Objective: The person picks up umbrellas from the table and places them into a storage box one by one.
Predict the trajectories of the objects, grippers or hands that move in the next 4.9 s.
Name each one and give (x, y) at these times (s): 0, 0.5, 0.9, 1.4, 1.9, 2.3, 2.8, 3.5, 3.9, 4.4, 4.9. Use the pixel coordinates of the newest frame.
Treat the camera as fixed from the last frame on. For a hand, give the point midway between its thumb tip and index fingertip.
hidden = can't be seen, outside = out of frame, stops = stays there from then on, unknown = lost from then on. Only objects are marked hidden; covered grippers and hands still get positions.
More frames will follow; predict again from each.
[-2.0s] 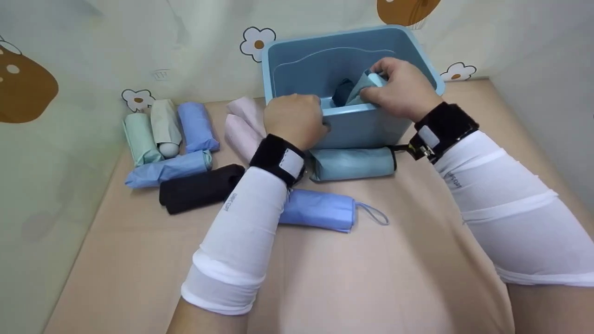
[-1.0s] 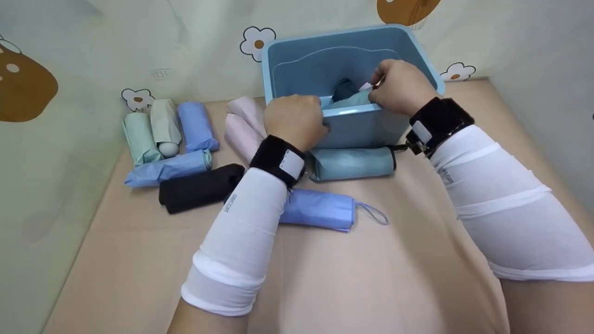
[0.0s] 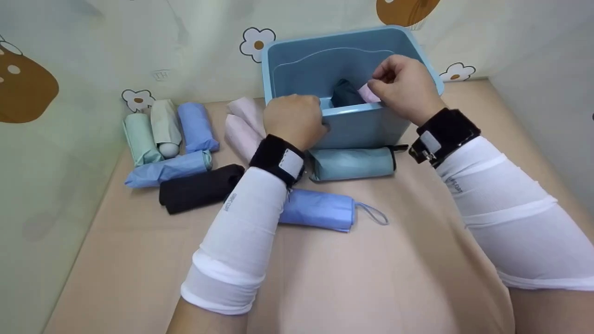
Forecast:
right hand: (369, 85) (371, 91) (367, 118) (361, 141) (353, 155) (350, 161) (350, 166) (354, 168) (355, 168) stops

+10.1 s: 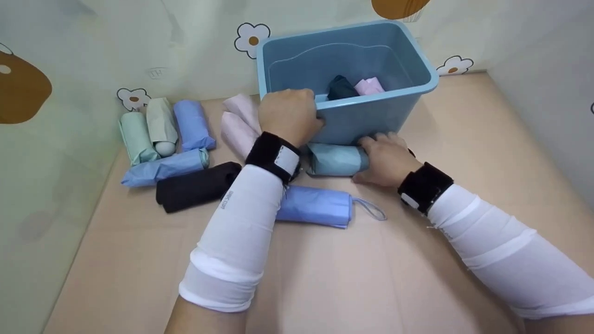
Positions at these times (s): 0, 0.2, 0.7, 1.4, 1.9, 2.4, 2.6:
light teal folded umbrella: (347, 160) (347, 160) (347, 160) (347, 161) (347, 161) (363, 131) (385, 74)
right hand: (354, 165) (355, 166) (355, 167) (357, 166) (356, 166) (378, 137) (395, 93)

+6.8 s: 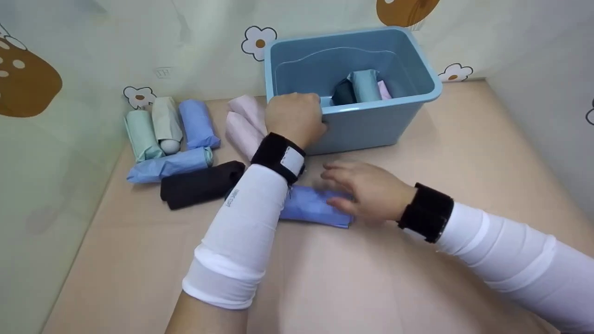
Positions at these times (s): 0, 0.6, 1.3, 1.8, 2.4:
periwinkle blue folded umbrella with loop strap: (314, 206) (312, 204) (332, 178) (359, 147) (373, 56)
right hand: (322, 191) (319, 205) (346, 178) (376, 144) (387, 65)

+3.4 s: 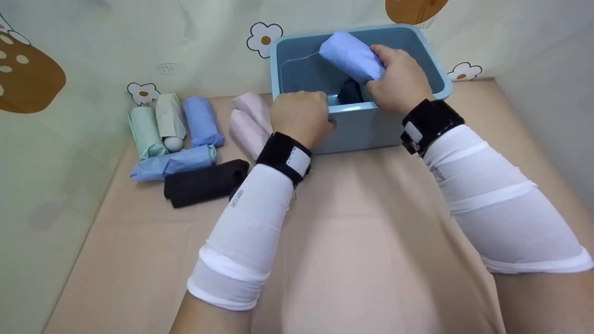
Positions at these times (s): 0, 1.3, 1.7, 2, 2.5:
periwinkle blue folded umbrella with loop strap: (355, 58) (358, 82) (355, 85) (353, 89) (354, 97)
right hand: (367, 65) (369, 77) (366, 81) (365, 84) (360, 96)

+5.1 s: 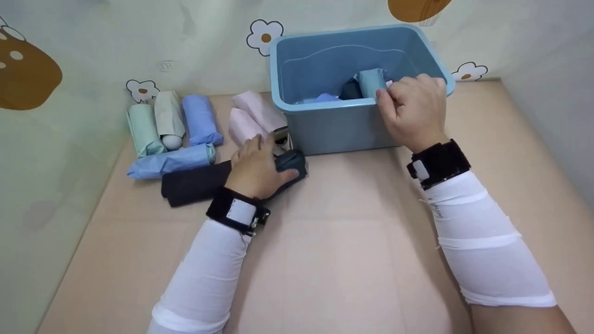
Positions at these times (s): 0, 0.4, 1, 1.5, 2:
dark green folded umbrella: (282, 170) (282, 171) (282, 180) (284, 136) (318, 68)
left hand: (282, 150) (277, 174) (268, 181) (270, 147) (299, 76)

